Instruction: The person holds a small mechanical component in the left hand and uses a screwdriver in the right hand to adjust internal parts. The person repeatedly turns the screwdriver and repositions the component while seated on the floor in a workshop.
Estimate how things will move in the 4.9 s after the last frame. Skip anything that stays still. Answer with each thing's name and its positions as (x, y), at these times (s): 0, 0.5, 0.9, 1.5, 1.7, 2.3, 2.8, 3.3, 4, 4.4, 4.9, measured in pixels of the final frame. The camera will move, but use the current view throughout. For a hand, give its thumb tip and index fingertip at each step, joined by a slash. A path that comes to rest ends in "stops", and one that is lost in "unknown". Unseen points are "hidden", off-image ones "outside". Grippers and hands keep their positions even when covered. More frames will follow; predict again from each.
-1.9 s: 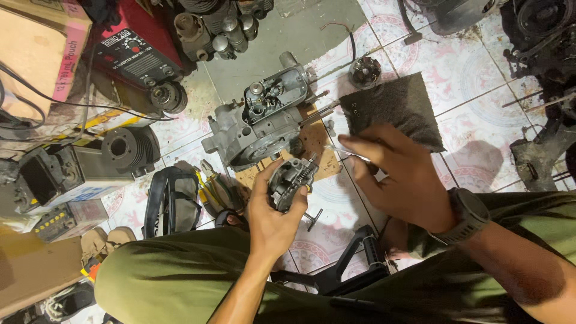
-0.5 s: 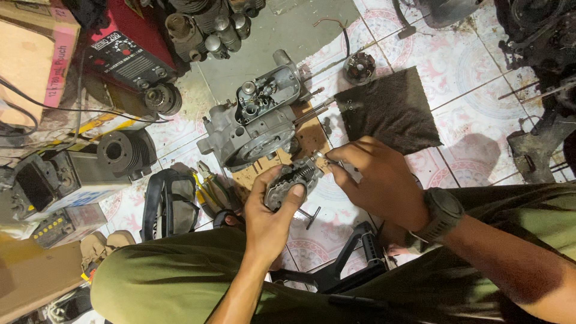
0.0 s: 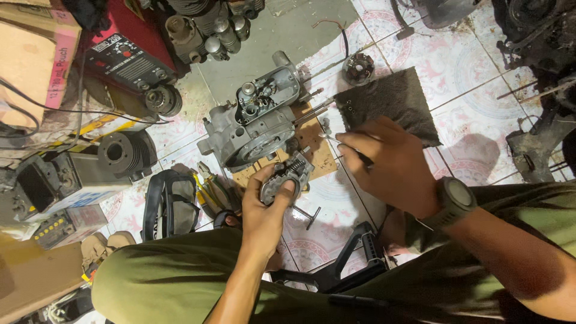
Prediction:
grey metal housing with spring: (286, 180) (284, 180) (286, 181) (287, 182) (294, 184) (275, 177) (281, 181) (288, 180) (279, 177) (282, 179) (291, 184)
small silver wrench: (354, 152) (345, 162) (346, 164) (345, 169) (336, 167) (360, 135) (347, 160) (344, 165) (343, 155) (342, 163) (336, 167)
left hand: (285, 185)/(269, 168) (298, 190)/(267, 161) (296, 192)/(270, 163) (300, 191)/(271, 162) (305, 191)/(285, 168) (286, 185)/(258, 159) (293, 187)/(264, 160) (294, 185)/(278, 169) (285, 182)/(265, 162) (296, 186)/(266, 161) (295, 182)/(289, 172)
right hand: (343, 144)/(341, 140) (339, 157)/(337, 157) (339, 159)/(339, 162) (339, 170)/(339, 167) (335, 171)/(336, 169) (354, 133)/(353, 125) (341, 158)/(334, 154) (336, 166)/(336, 158) (337, 154)/(337, 148) (335, 160)/(335, 158) (327, 162)/(329, 160)

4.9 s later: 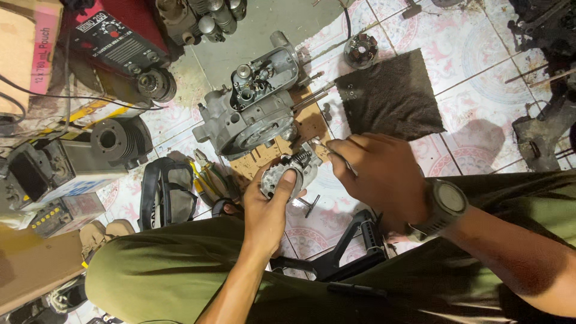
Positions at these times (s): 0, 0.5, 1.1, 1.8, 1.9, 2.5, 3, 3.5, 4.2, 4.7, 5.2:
grey metal housing with spring: (290, 174) (279, 166) (283, 168) (286, 171) (286, 171) (287, 171) (284, 169) (289, 171) (281, 166) (283, 169) (291, 171)
small silver wrench: (337, 156) (344, 147) (344, 153) (344, 152) (343, 153) (347, 147) (344, 153) (342, 157) (346, 151) (343, 160) (334, 156)
left hand: (294, 172)/(287, 161) (277, 170)/(265, 154) (293, 176)/(265, 150) (299, 180)/(265, 151) (298, 178)/(266, 150) (289, 174)/(277, 155) (296, 176)/(268, 151) (300, 179)/(274, 155) (284, 171)/(266, 150) (298, 178)/(267, 149) (297, 179)/(281, 158)
right hand: (328, 150)/(329, 148) (336, 144)/(334, 141) (334, 150)/(331, 150) (338, 151)/(335, 150) (336, 151)/(333, 149) (339, 145)/(344, 144) (335, 155)/(336, 155) (334, 156)/(332, 153) (339, 150)/(336, 152) (338, 157)/(336, 167) (333, 156)/(324, 153)

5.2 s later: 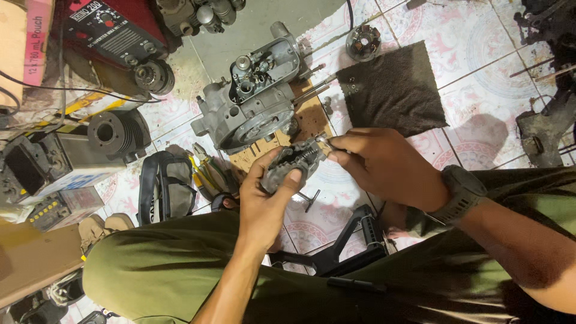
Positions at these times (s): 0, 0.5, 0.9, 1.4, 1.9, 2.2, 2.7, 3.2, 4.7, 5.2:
grey metal housing with spring: (291, 166) (282, 162) (274, 160) (277, 161) (289, 168) (275, 163) (276, 163) (279, 164) (284, 167) (279, 165)
small silver wrench: (335, 150) (343, 138) (343, 158) (346, 158) (334, 146) (341, 163) (347, 170) (343, 164) stops
left hand: (296, 173)/(281, 152) (279, 168)/(266, 146) (285, 171)/(254, 135) (289, 175)/(259, 139) (292, 178)/(279, 149) (279, 171)/(261, 140) (284, 173)/(259, 137) (286, 177)/(262, 140) (290, 177)/(269, 144) (287, 175)/(265, 140)
right hand: (334, 150)/(324, 148) (343, 137)/(333, 137) (347, 149)/(357, 177) (344, 149)/(363, 180) (339, 145)/(327, 150) (342, 147)/(338, 160) (343, 161)/(352, 192) (343, 164)/(341, 184) (343, 161)/(331, 167) (343, 161)/(334, 168)

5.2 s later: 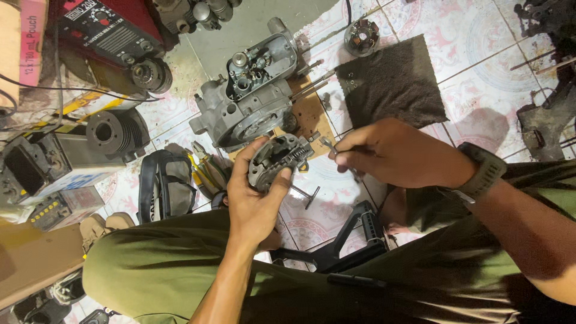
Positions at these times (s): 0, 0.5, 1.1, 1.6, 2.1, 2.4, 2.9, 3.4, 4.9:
grey metal housing with spring: (277, 160) (278, 159) (277, 161) (290, 164) (274, 158) (275, 159) (285, 163) (278, 161) (277, 160)
small silver wrench: (342, 158) (346, 167) (346, 162) (336, 140) (344, 162) (345, 163) (335, 149) (341, 159) (340, 161)
left hand: (286, 171)/(262, 135) (290, 177)/(263, 138) (289, 176)/(262, 139) (294, 174)/(279, 145) (282, 170)/(257, 134) (289, 171)/(262, 138) (291, 172)/(275, 143) (280, 167)/(268, 141) (283, 168)/(268, 139)
right hand: (342, 156)/(333, 163) (341, 158)/(343, 180) (341, 152)/(345, 177) (337, 134)/(327, 141) (341, 150)/(339, 162) (336, 156)/(348, 181) (336, 155)/(334, 155) (334, 156)/(337, 171) (336, 157)/(332, 166)

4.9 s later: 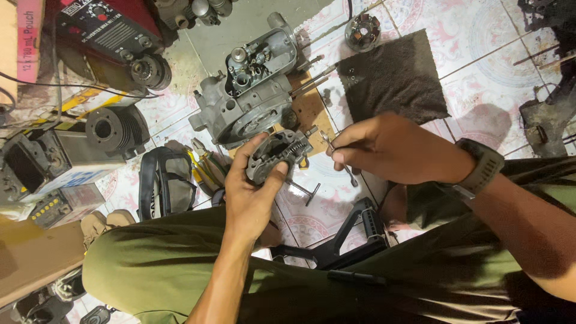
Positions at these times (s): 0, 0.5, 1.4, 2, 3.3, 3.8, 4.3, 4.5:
grey metal housing with spring: (276, 157) (277, 156) (287, 164) (274, 157) (290, 169) (276, 159) stops
small silver wrench: (339, 157) (346, 161) (334, 131) (341, 158) (332, 128) (338, 149) (343, 163) (343, 163)
left hand: (282, 165)/(267, 136) (289, 169)/(266, 135) (278, 162)/(275, 143) (283, 165)/(260, 131) (288, 171)/(286, 151) (275, 163)/(268, 139) stops
right hand: (335, 153)/(332, 162) (334, 153)/(340, 173) (338, 131)/(329, 131) (337, 153)/(328, 161) (338, 127)/(325, 116) (340, 154)/(334, 145) (334, 159)/(345, 182) (331, 155)/(347, 182)

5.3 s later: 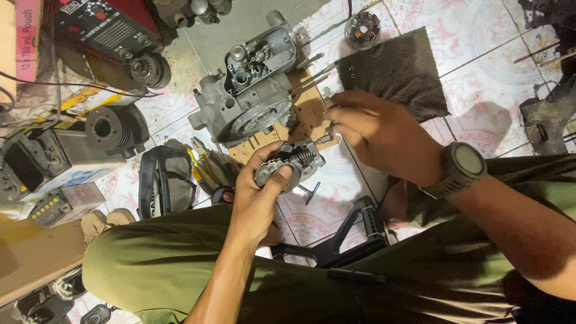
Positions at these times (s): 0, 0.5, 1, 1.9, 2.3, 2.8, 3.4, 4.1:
grey metal housing with spring: (288, 166) (275, 159) (275, 158) (276, 159) (276, 158) (278, 159) (283, 165) (277, 159)
small silver wrench: (332, 129) (343, 159) (345, 163) (336, 146) (345, 164) (342, 163) (332, 128) (346, 165)
left hand: (287, 169)/(284, 146) (278, 165)/(266, 137) (283, 169)/(265, 136) (278, 164)/(266, 135) (282, 167)/(267, 137) (284, 169)/(268, 139) (281, 167)/(277, 145) (285, 170)/(267, 137)
right hand: (342, 125)/(330, 116) (333, 155)/(343, 175) (331, 155)/(340, 178) (336, 147)/(331, 148) (331, 157)/(343, 181) (330, 156)/(339, 176) (352, 131)/(332, 115) (332, 154)/(342, 180)

